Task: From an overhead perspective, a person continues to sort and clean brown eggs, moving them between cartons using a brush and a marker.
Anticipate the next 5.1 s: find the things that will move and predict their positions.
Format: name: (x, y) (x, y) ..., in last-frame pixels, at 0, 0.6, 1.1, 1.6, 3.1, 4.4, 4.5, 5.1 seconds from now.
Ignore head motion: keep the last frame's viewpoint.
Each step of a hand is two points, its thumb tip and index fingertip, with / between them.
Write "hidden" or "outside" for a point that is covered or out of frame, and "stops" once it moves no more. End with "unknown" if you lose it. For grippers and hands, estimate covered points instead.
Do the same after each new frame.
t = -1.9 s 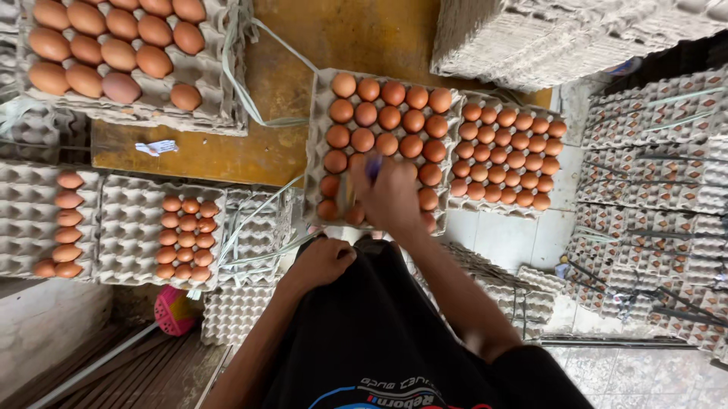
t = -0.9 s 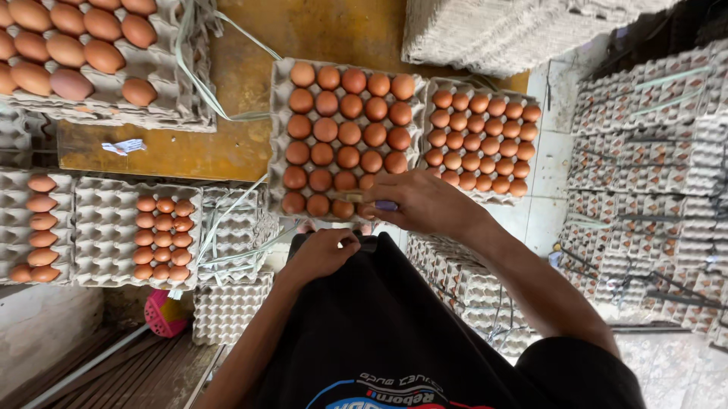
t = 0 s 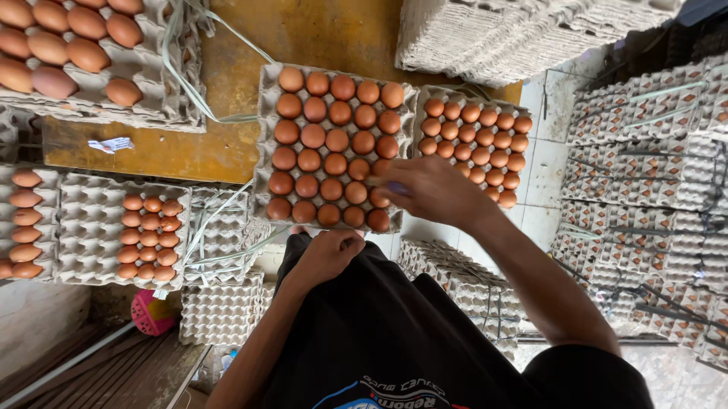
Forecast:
paintbrush with purple-tipped handle: (381, 184) (275, 139) (386, 158) (336, 119) (503, 129) (514, 192) (516, 190) (527, 194)
left hand: (363, 242)/(366, 244) (334, 245)/(335, 248) (332, 245)/(334, 249) (335, 241)/(335, 248) (347, 248)/(332, 256) (417, 135)/(404, 122) (412, 137)/(401, 128) (403, 133)/(397, 133)
right hand: (378, 195)/(379, 189) (273, 156)/(272, 150) (388, 170)/(387, 168) (327, 131)/(328, 125) (521, 138)/(510, 137) (538, 204)/(525, 201) (538, 203)/(526, 200) (552, 209)/(540, 205)

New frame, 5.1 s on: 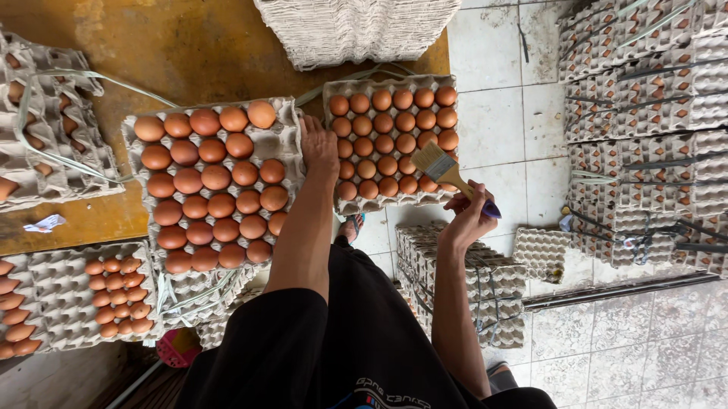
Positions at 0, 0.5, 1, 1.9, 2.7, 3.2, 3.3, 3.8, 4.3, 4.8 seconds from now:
paintbrush with purple-tipped handle: (453, 177) (436, 178) (419, 186) (422, 194) (340, 223) (302, 195) (311, 148) (286, 136) (340, 200) (322, 174)
brown egg: hidden hidden hidden hidden (295, 198) (267, 158) (281, 141) stops
left hand: (324, 137)/(320, 138) (331, 147)/(325, 132) (332, 135)/(324, 127) (320, 118)/(316, 115) (302, 214)/(283, 173) (157, 234)/(134, 218) (149, 243)/(131, 231) (133, 246)/(129, 238) (118, 204)/(147, 207) (151, 190)/(157, 198)
right hand: (482, 188)/(470, 185) (464, 185)/(451, 185) (447, 188)/(434, 189) (449, 195)/(435, 199) (338, 169)/(329, 181) (263, 180)/(262, 130) (273, 159)/(274, 121) (265, 154)/(273, 129) (312, 170)/(319, 166) (299, 170)/(315, 177)

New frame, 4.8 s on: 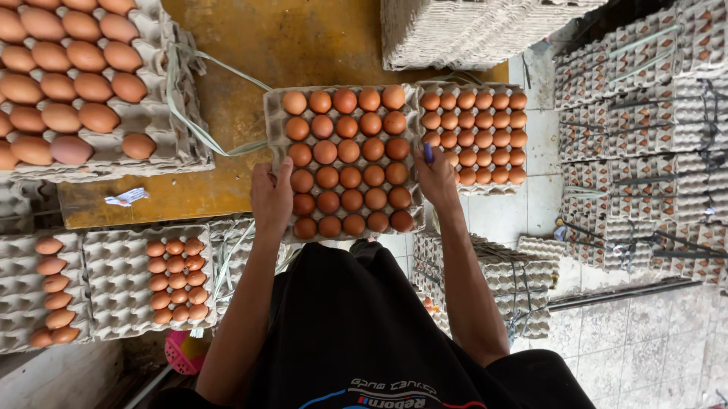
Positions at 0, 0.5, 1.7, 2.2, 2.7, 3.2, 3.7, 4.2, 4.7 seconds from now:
paintbrush with purple-tipped handle: (430, 157) (444, 158) (538, 138) (540, 139) (541, 142) (579, 148) (430, 153) (421, 151) (407, 141)
cardboard tray of brown eggs: (346, 162) (359, 161) (484, 137) stops
brown egg: (395, 123) (411, 120) (521, 108) stops
left hand: (288, 159)/(277, 170) (306, 163)/(285, 168) (461, 132)/(432, 135) (454, 137)/(420, 134) (474, 140)/(427, 137) (455, 210)/(444, 223) (342, 249)/(327, 265) (335, 267)/(324, 273) (371, 257)/(361, 258)
right hand: (413, 152)/(418, 161) (432, 153)/(435, 159) (533, 133)/(532, 140) (535, 136)/(534, 140) (533, 138)/(527, 139) (614, 126)/(588, 133) (444, 140)/(434, 149) (430, 136)/(424, 148) (408, 123)/(416, 141)

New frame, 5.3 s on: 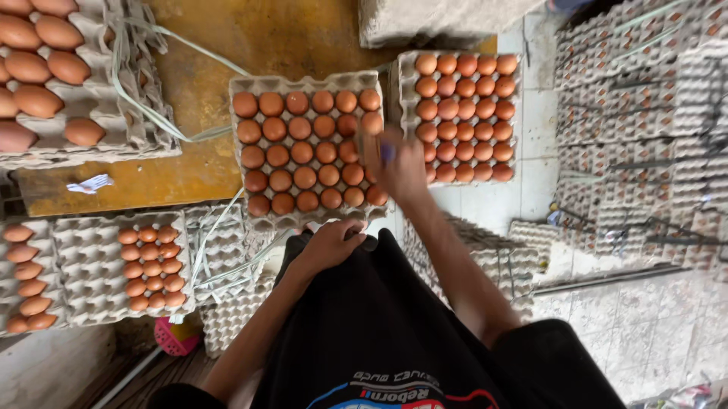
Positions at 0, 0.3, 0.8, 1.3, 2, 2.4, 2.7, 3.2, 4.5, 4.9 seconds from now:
paintbrush with purple-tipped handle: (375, 150) (363, 169) (340, 89) (346, 102) (323, 151) (313, 181) (299, 132) (282, 103) (302, 197) (386, 184)
left hand: (368, 235)/(365, 231) (364, 237)/(366, 228) (340, 237)/(346, 226) (343, 236)/(348, 226) (336, 239)/(345, 223) (319, 239)/(325, 228) (312, 241)/(319, 231) (309, 233)/(317, 227) (254, 223)/(248, 204) (255, 224)/(246, 205)
right hand: (374, 154)/(378, 143) (364, 162)/(365, 170) (336, 67)/(350, 87) (336, 85)/(349, 99) (319, 138)/(326, 149) (313, 177)/(311, 182) (293, 125)/(309, 132) (271, 83)/(291, 97) (307, 209)/(310, 200) (388, 193)/(384, 185)

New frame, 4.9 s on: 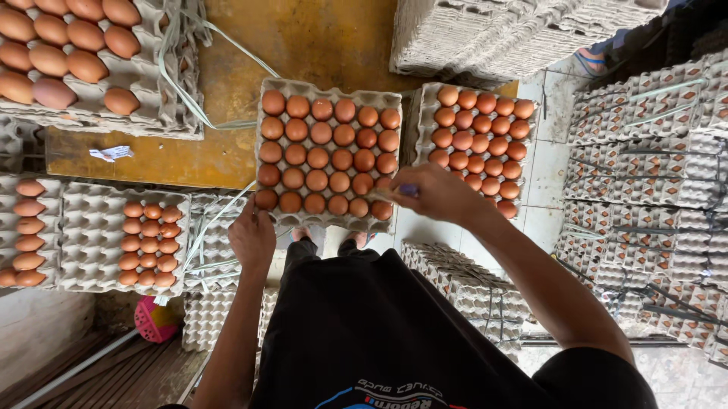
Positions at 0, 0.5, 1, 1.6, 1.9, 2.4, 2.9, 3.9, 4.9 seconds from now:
paintbrush with purple-tipped handle: (391, 193) (386, 174) (235, 137) (353, 147) (404, 123) (309, 114) (287, 107) (403, 219) (402, 220)
left hand: (258, 215)/(253, 195) (249, 190)/(245, 169) (259, 186)/(256, 165) (264, 176)/(259, 153) (263, 175)/(256, 152) (267, 176)/(256, 153) (266, 169)/(259, 151) (281, 118)/(276, 89) (276, 113)/(271, 90)
right hand: (392, 202)/(389, 193) (379, 182)/(382, 176) (229, 152)/(234, 144) (360, 159)/(355, 151) (401, 128)/(399, 117) (305, 124)/(314, 119) (288, 119)/(291, 115) (381, 221)/(390, 196) (379, 225)/(390, 204)

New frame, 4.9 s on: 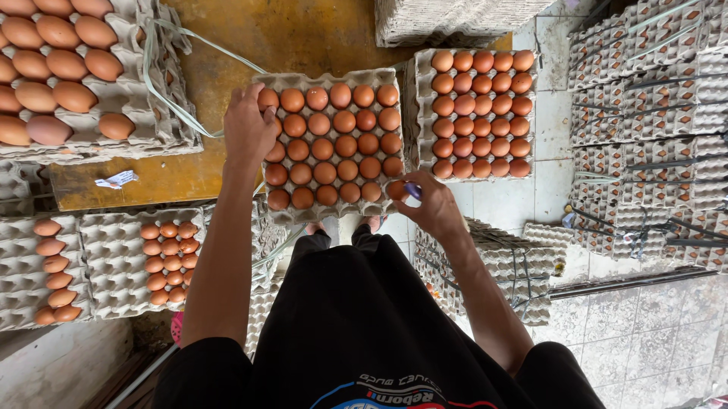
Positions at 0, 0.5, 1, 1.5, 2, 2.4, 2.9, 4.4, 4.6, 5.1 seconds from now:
paintbrush with purple-tipped handle: (416, 195) (413, 198) (408, 202) (428, 170) (422, 122) (413, 127) (410, 125) (416, 128) (426, 132) (565, 110)
cardboard tray of brown eggs: (332, 147) (332, 147) (332, 147) (332, 147) (332, 145) (330, 146) (332, 145) (332, 148) (340, 152) (471, 124)
left hand: (271, 109)/(262, 85) (273, 110)/(263, 87) (272, 106)/(256, 83) (258, 151)/(262, 155) (255, 133)/(267, 141) (258, 128)/(270, 137) (258, 134)/(269, 146) (257, 134)/(262, 144) (264, 128)/(268, 139) (417, 105)/(400, 114)
right hand: (394, 204)/(402, 181) (395, 207)/(398, 178) (394, 205)/(395, 180) (407, 136)/(405, 136) (415, 113)/(414, 109) (398, 117)/(399, 139) (374, 104)/(372, 90) (403, 118)/(403, 134) (411, 120)/(411, 132) (553, 101)/(546, 128)

